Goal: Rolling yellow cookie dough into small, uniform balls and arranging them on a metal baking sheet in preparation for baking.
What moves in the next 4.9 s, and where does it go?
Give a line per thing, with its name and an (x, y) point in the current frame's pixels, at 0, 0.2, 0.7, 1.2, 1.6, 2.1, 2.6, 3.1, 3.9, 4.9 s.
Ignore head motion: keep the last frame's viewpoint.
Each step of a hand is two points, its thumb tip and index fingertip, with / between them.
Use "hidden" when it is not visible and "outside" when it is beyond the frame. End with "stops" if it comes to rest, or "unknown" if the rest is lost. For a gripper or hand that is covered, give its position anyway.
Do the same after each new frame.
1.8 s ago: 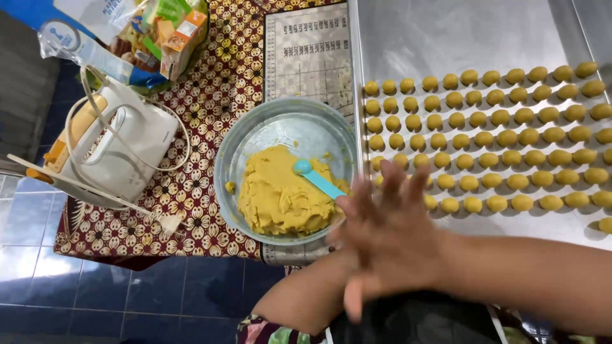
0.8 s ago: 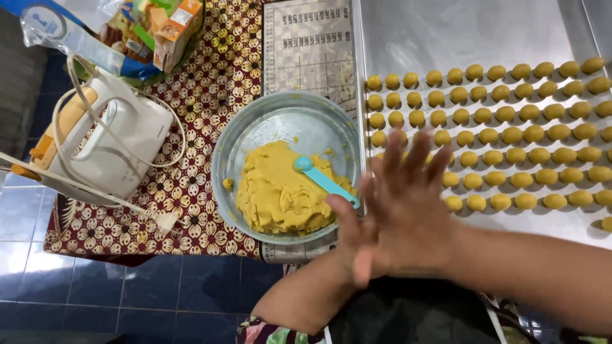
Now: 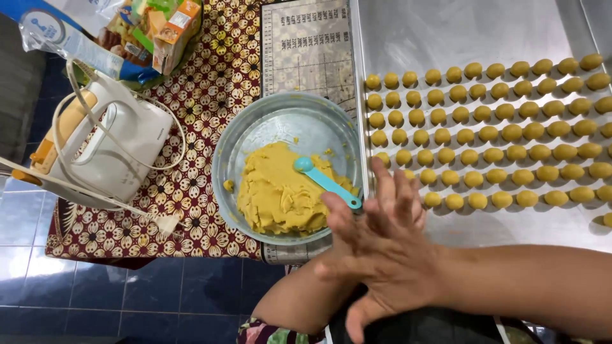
yellow dough ball: hidden hidden hidden (371, 223) (371, 221) (371, 216) (371, 210) (418, 208) (507, 203) outside
left hand: (322, 208)/(360, 169) (312, 200)/(380, 159) (310, 197)/(373, 155) (338, 182)/(398, 178) (350, 253)/(358, 199) (308, 191)/(371, 154) (319, 189)/(389, 158) (322, 175)/(379, 144) (392, 184)/(444, 158) (509, 222)/(512, 223)
right hand: outside/(317, 269) (368, 275)/(362, 166) (344, 329)/(304, 237) (412, 226)/(394, 110) (358, 328)/(307, 238) (361, 298)/(331, 209) (364, 246)/(356, 153) (345, 261)/(320, 174) (457, 232)/(446, 203) (581, 227)/(581, 216)

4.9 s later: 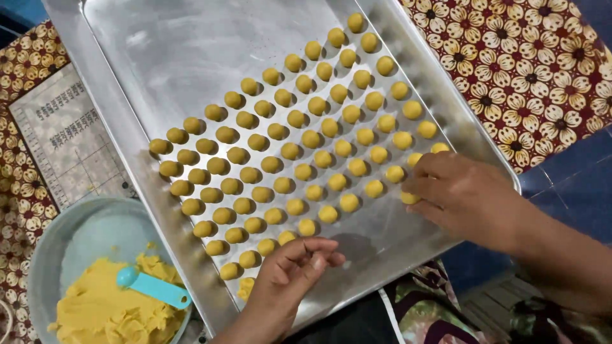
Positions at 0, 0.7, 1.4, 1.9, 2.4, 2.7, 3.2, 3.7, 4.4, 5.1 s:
yellow dough ball: (247, 288) (247, 288) (247, 288) (247, 288) (244, 302) (249, 292) (254, 290) (284, 282) (317, 272) (297, 262)
left hand: (322, 257)/(335, 245) (326, 259)/(338, 246) (316, 262)/(330, 247) (173, 302)/(192, 263) (173, 318)/(189, 275) (253, 320)/(199, 294) outside/(200, 246) (264, 224)/(345, 209) (269, 221)/(335, 201) (275, 210)/(333, 195)
right hand: (409, 203)/(407, 191) (415, 203)/(408, 188) (419, 216)/(401, 195) (325, 255)/(302, 258) (249, 307)/(244, 298) (251, 282)/(238, 267) (279, 281)/(245, 251) (322, 311)/(288, 292) (330, 276)/(302, 264) (321, 269)/(295, 272)

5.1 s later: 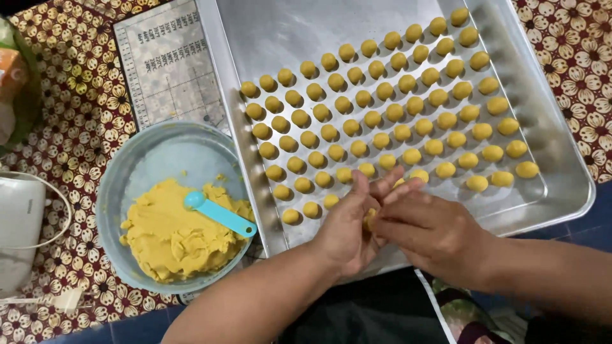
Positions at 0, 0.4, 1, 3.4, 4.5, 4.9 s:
yellow dough ball: (370, 220) (372, 222) (375, 226) (404, 266) hidden hidden
left hand: (357, 169)/(406, 171) (329, 168)/(386, 155) (355, 173)/(406, 165) (344, 194)/(449, 178) (378, 171)/(461, 180) (397, 172)/(475, 188)
right hand: (398, 229)/(372, 226) (399, 250)/(369, 234) (400, 237)/(380, 227) (389, 320)/(374, 204) (415, 321)/(406, 215) (416, 307)/(406, 189)

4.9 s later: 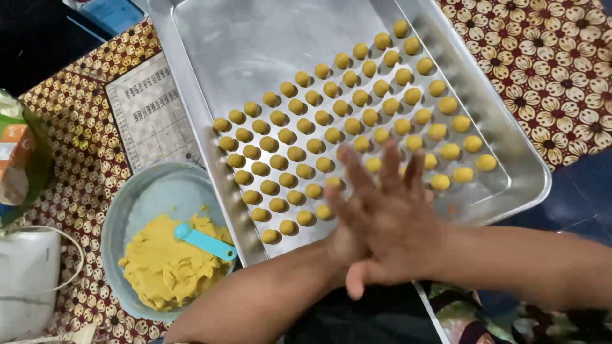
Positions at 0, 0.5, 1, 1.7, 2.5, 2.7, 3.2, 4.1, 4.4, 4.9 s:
yellow dough ball: hidden (392, 224) (457, 188) (436, 190) (416, 192) (412, 193) (412, 193) (412, 193) (412, 193) hidden
left hand: (340, 172)/(423, 177) (346, 166)/(414, 170) (428, 235)/(418, 219) (408, 256)/(384, 241) (409, 257)/(389, 239) (409, 258)/(388, 239) (408, 258)/(390, 231) (423, 259)/(404, 195) (388, 294)/(376, 228) (191, 281)/(166, 270)
right hand: (357, 293)/(333, 187) (412, 238)/(407, 209) (455, 201)/(447, 174) (419, 208)/(410, 197) (416, 197)/(416, 192) (413, 196)/(414, 193) (422, 197)/(418, 186) (429, 197)/(420, 188) (415, 204)/(404, 185) (249, 271)/(230, 245)

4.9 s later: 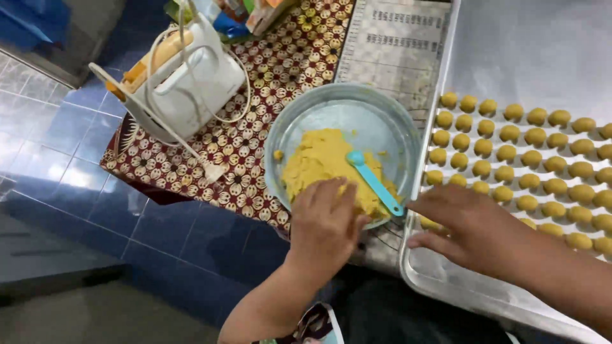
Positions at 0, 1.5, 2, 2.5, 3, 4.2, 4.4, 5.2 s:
turquoise measuring spoon: (375, 183) (344, 153) (398, 193) (410, 210) (410, 215) (449, 176) (450, 173) (443, 178)
small lump of yellow dough: hidden hidden (382, 190) (391, 205) (393, 207) (419, 232) (433, 250) hidden
left hand: (373, 213)/(358, 187) (361, 205)/(327, 165) (375, 207)/(360, 162) (406, 209)/(410, 196) (402, 210)/(407, 199) (420, 235)/(434, 226) (430, 256)/(453, 240) (435, 281)/(452, 263)
right hand: (413, 243)/(408, 209) (379, 160)/(363, 155) (403, 201)/(413, 213) (414, 219)/(401, 220) (414, 230)/(417, 231) (448, 187)/(439, 194) (449, 187)/(439, 191) (447, 191)/(439, 201)

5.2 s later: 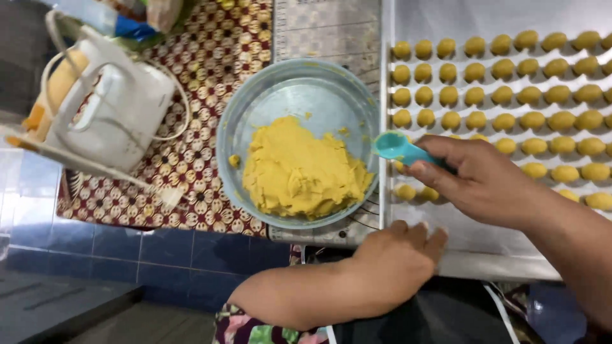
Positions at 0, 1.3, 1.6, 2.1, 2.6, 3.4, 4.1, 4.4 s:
turquoise measuring spoon: (407, 152) (322, 149) (339, 170) (376, 198) (387, 200) (381, 191) (376, 197) (388, 164)
small lump of yellow dough: hidden hidden hidden (353, 198) (364, 206) (363, 191) (350, 190) (340, 182)
left hand: (424, 257)/(438, 234) (319, 200)/(316, 180) (317, 203)/(314, 180) (366, 206)/(367, 185) (367, 217)/(366, 192) (362, 231)/(313, 167) (352, 196)/(341, 176) (337, 190)/(346, 167)
right hand: (415, 165)/(410, 176) (362, 160)/(345, 154) (385, 181)/(362, 175) (382, 210)/(377, 216) (392, 209)/(392, 220) (385, 201)/(392, 211) (385, 210)/(393, 208) (397, 177)/(389, 185)

